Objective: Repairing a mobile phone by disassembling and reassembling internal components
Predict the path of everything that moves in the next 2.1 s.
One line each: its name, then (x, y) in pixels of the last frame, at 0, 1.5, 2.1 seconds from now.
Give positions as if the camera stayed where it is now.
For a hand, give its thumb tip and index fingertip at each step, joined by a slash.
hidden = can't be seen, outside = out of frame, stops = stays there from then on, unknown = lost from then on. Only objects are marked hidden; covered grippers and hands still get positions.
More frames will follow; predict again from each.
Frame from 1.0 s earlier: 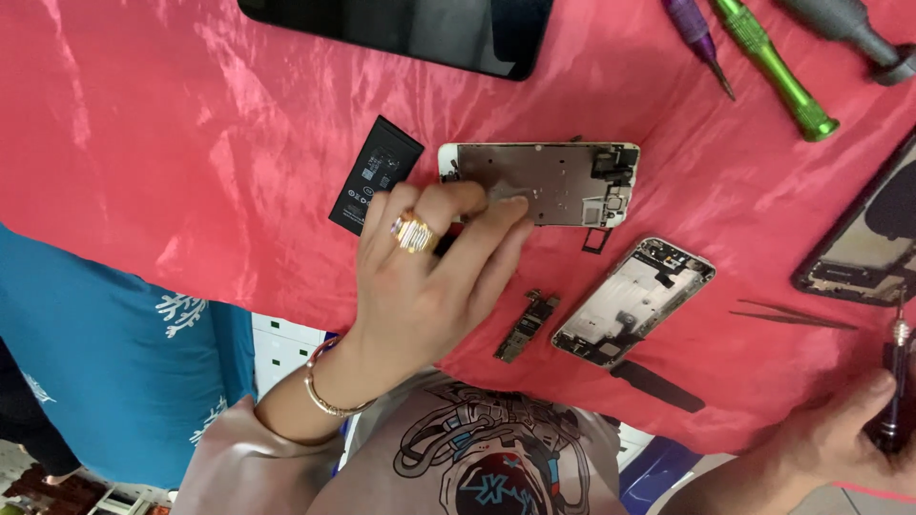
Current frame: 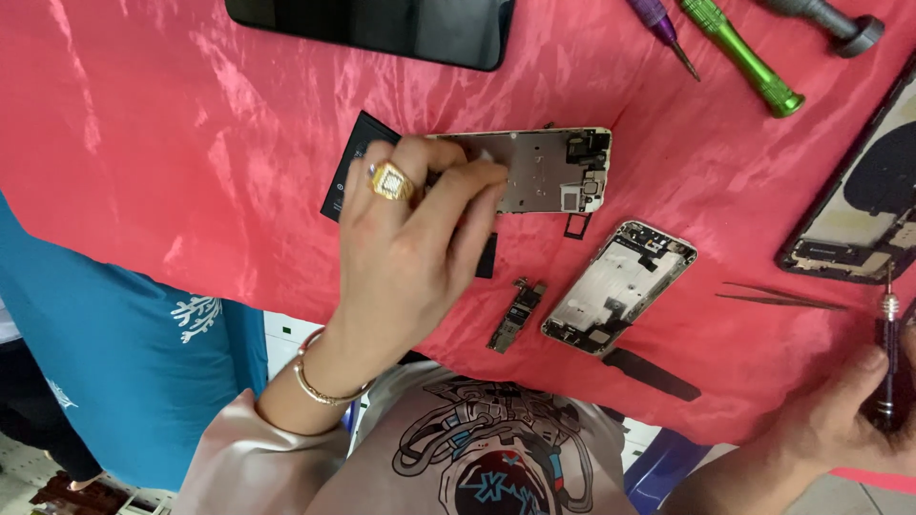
left hand: (499, 180)/(492, 166) (523, 139)/(491, 132) (497, 145)/(504, 143)

